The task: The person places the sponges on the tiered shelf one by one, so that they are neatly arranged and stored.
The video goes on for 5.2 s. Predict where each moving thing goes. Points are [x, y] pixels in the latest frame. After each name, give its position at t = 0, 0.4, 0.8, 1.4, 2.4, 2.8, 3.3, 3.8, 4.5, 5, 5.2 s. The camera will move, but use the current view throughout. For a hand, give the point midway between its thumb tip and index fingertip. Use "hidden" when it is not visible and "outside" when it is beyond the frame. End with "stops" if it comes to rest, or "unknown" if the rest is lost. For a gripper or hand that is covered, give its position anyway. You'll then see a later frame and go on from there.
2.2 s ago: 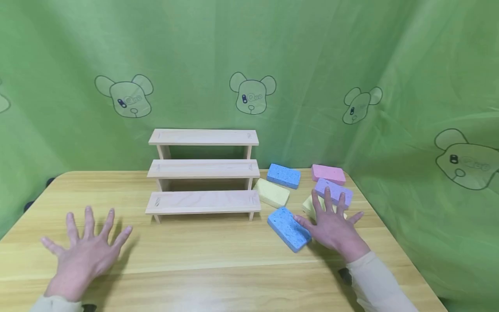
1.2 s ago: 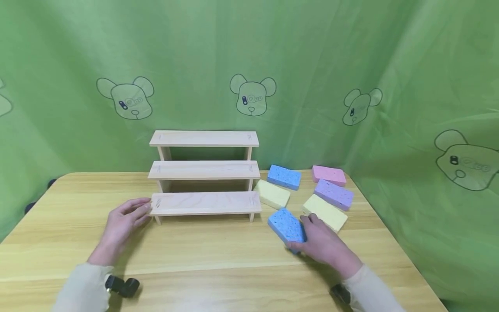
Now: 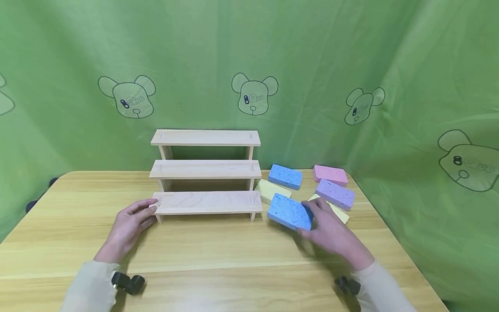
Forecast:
blue sponge: [290, 213] [282, 197] [273, 190] [260, 179] [224, 152] [217, 146] [205, 140] [201, 130] [195, 131] stops
right hand: [311, 214] [305, 200] [296, 191] [283, 179] [251, 152] [244, 145] [232, 137] [228, 129] [220, 128] [225, 127] [237, 127]

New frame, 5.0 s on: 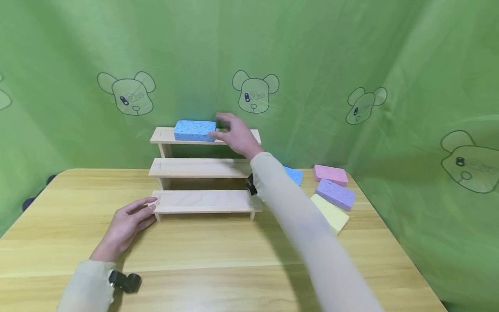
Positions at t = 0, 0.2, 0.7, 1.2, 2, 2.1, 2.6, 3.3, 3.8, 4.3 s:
yellow sponge: [266, 193] [266, 193] [266, 193] [266, 193] [266, 193] [266, 193] [272, 189] [279, 182] [284, 177] [284, 172]
right hand: [225, 125] [237, 125] [272, 144] [298, 169] [291, 193] [290, 195] [292, 195] [302, 188] [308, 184] [310, 179]

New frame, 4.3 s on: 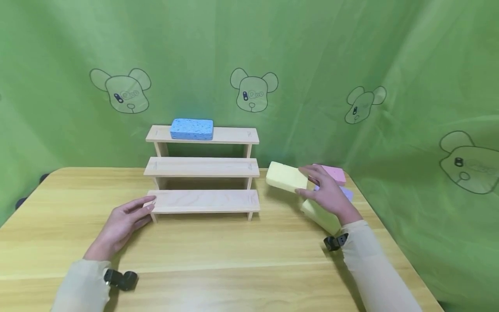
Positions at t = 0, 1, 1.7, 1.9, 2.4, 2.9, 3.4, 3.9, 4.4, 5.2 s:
yellow sponge: [287, 178] [284, 164] [267, 152] [263, 148] [255, 143] [245, 136] [238, 131] stops
right hand: [308, 179] [309, 166] [293, 152] [288, 149] [280, 143] [270, 135] [262, 130] [261, 129] [266, 127] [290, 148]

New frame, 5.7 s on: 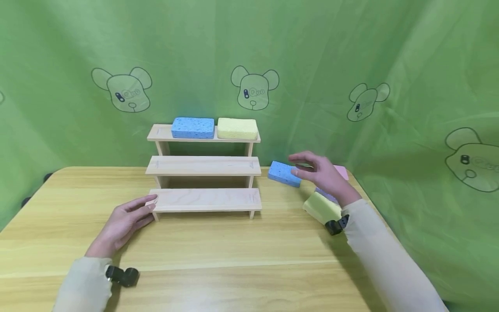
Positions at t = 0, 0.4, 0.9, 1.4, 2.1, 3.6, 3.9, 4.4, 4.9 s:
yellow sponge: [324, 210] [324, 210] [324, 210] [324, 210] [326, 212] [299, 196] [291, 193] [282, 187] [271, 180]
right hand: [302, 164] [317, 180] [332, 200] [341, 210] [346, 216] [326, 198] [319, 195] [310, 188] [299, 181]

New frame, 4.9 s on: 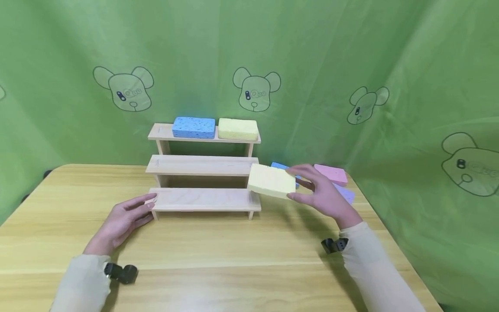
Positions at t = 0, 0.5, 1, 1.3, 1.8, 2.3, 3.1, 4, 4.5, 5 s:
yellow sponge: [272, 181] [258, 177] [242, 172] [232, 171] [215, 168] [200, 166] [187, 162] stops
right hand: [298, 183] [284, 177] [270, 172] [260, 169] [243, 166] [229, 164] [217, 160] [260, 165] [288, 170] [301, 175]

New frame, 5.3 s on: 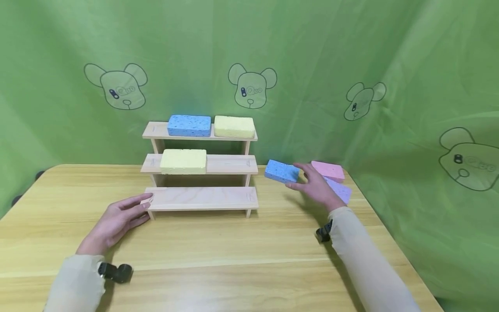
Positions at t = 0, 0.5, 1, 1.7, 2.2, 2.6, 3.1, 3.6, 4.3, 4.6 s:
blue sponge: [281, 172] [281, 172] [281, 171] [284, 172] [286, 173] [287, 176] [290, 173] [288, 169] [270, 164] [259, 163]

